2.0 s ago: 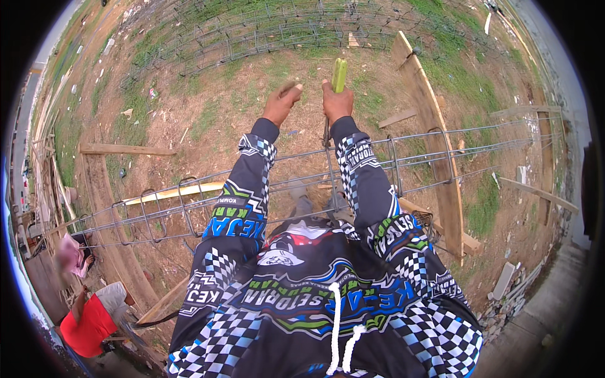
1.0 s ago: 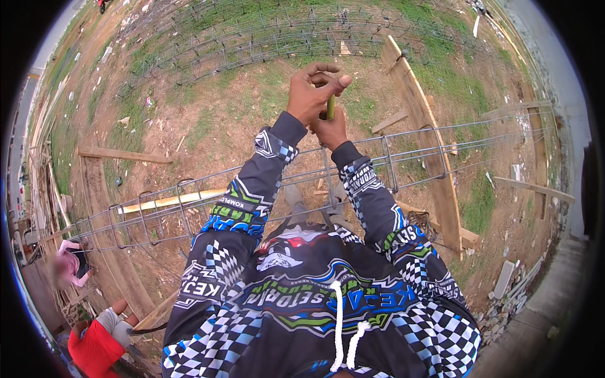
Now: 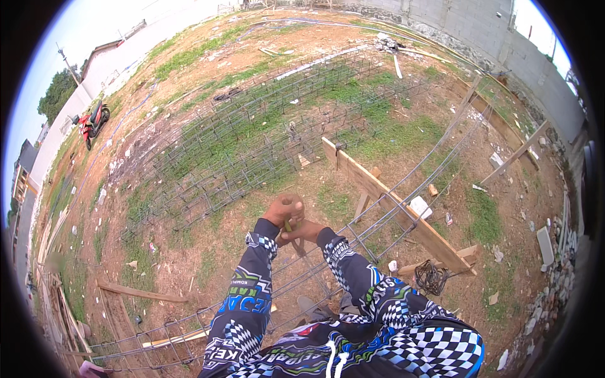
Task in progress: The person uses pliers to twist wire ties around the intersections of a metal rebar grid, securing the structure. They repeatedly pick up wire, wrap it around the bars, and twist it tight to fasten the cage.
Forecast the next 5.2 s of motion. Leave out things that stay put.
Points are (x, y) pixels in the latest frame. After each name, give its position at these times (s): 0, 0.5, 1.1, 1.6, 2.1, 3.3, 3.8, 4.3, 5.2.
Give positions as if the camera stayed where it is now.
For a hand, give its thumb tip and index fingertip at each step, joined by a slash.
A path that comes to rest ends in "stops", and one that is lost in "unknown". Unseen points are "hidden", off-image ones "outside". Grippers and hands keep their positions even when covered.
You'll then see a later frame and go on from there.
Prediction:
green-handled pliers: (291, 232) (292, 229) (297, 205) (294, 207) (310, 218) (359, 239) (365, 235) (358, 232) (358, 232)
left hand: (298, 204)/(300, 210) (311, 218)/(298, 222) (310, 187)/(298, 195) (304, 192)/(301, 200) (248, 174)/(264, 190) (307, 299)/(303, 296) (320, 347)/(313, 343) outside outside
right hand: (281, 232)/(283, 235) (275, 236)/(272, 228) (287, 227)/(291, 223) (286, 230)/(291, 232) (304, 219)/(303, 199) (363, 258)/(374, 238) (370, 255)/(382, 235) (306, 344)/(303, 333) (301, 330)/(302, 325)

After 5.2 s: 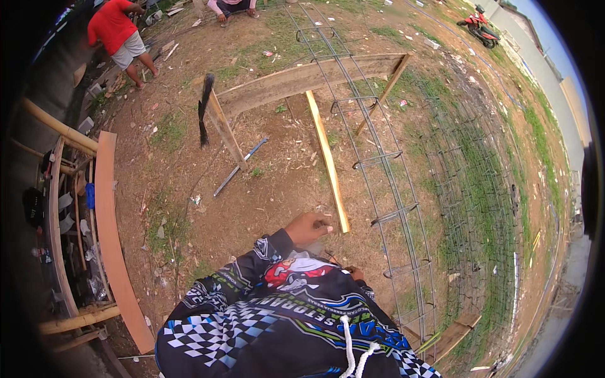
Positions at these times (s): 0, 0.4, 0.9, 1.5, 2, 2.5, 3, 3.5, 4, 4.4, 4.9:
thin piece of tie wire: hidden hidden hidden (232, 76) (273, 56) (315, 178) (272, 319) (295, 362) outside outside outside
left hand: (331, 231)/(327, 228) (224, 130)/(221, 129) (219, 83)/(217, 79) (220, 85)/(216, 79) (216, 91)/(214, 85) (252, 146)/(252, 161) (343, 233)/(326, 246) (337, 368)/(325, 360) outside outside outside
right hand: (342, 270)/(344, 270) (341, 266)/(342, 267) (249, 98)/(248, 103) (236, 84)/(237, 91) (277, 50)/(277, 61) (329, 198)/(312, 200) (265, 321)/(264, 316) (252, 351)/(252, 348) (246, 369)/(246, 368) outside outside

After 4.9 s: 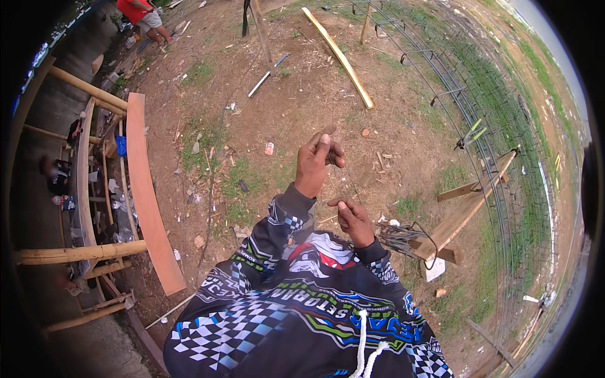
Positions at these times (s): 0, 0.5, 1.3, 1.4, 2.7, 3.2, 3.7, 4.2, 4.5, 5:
thin piece of tie wire: (334, 198) (305, 160) (336, 156) (337, 155) (313, 123) (306, 121) (251, 134) (244, 107) (241, 93) (256, 66)
left hand: (326, 136)/(333, 129) (292, 115)/(302, 110) (318, 120)/(323, 117) (316, 118)/(321, 116) (300, 101)/(282, 91) (295, 108)/(293, 101) (167, 136)/(170, 129) (148, 94)/(152, 85) (151, 66)/(156, 59) (185, 24)/(190, 18)
right hand: (341, 205)/(330, 207) (311, 172)/(303, 178) (344, 166)/(341, 175) (344, 164)/(341, 174) (319, 127)/(316, 126) (311, 127)/(308, 129) (317, 147)/(312, 151) (327, 137)/(332, 155) (317, 131)/(313, 145) (306, 126)/(297, 130)

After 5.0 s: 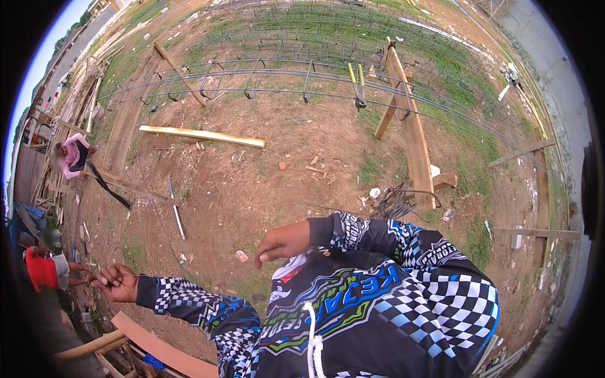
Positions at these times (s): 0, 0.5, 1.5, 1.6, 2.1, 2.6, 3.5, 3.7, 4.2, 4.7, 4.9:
thin piece of tie wire: (175, 265) (221, 202) (321, 94) (341, 93) (397, 95) (395, 103) (396, 92) stops
left hand: (94, 285)/(90, 277) (105, 218)/(107, 207) (304, 72)/(309, 78) (327, 78)/(328, 83) (391, 94)/(383, 81) (392, 99)/(381, 94) (391, 87)/(382, 86) (390, 87)/(388, 88) (397, 90)/(394, 92) stops
right hand: (262, 264)/(259, 269) (270, 225)/(259, 224) (334, 109)/(329, 113) (348, 109)/(346, 110) (406, 98)/(406, 103) (401, 102)/(400, 108) (403, 93)/(403, 98) (404, 93)/(406, 96) (402, 97)/(405, 99) (404, 93)/(406, 94) (403, 94)/(406, 94)

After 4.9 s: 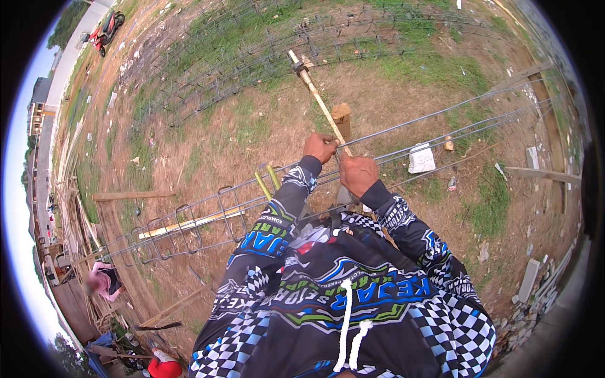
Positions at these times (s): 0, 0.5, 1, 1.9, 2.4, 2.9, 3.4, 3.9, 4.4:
thin piece of tie wire: (338, 150) (339, 136) (340, 137) (340, 140) (342, 144) (339, 145) (340, 149) (324, 136) (333, 132)
right hand: (342, 165)/(346, 162) (345, 124)/(347, 121) (347, 127)/(350, 124) (346, 139)/(357, 136) (352, 157)/(355, 142) (353, 161)/(346, 149) (350, 158)/(342, 155) (323, 129)/(319, 123) (330, 123)/(333, 112)

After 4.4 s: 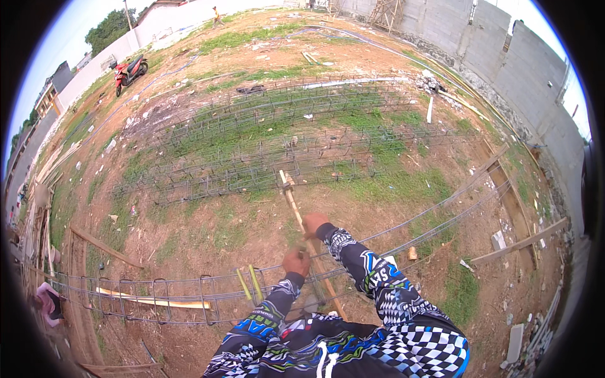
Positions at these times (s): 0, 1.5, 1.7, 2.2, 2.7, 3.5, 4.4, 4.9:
green-handled pliers: (251, 287) (259, 292) (258, 294) (259, 298) (256, 291) (328, 226) (317, 224) (311, 220)
thin piece of tie wire: (307, 246) hidden hidden hidden (310, 257) (312, 256) (308, 260) hidden
left hand: (307, 253)/(302, 250) (257, 289)/(246, 277) (250, 285)/(240, 276) (234, 291)/(230, 299) (252, 290)/(250, 295) (304, 264)/(305, 254) (304, 267)/(304, 259) (282, 203)/(295, 207)
right hand: (305, 238)/(309, 229) (270, 299)/(269, 285) (263, 298)/(266, 285) (270, 299)/(271, 291) (258, 304)/(258, 294) (323, 231)/(333, 209) (310, 216)/(308, 223) (301, 214)/(302, 223)

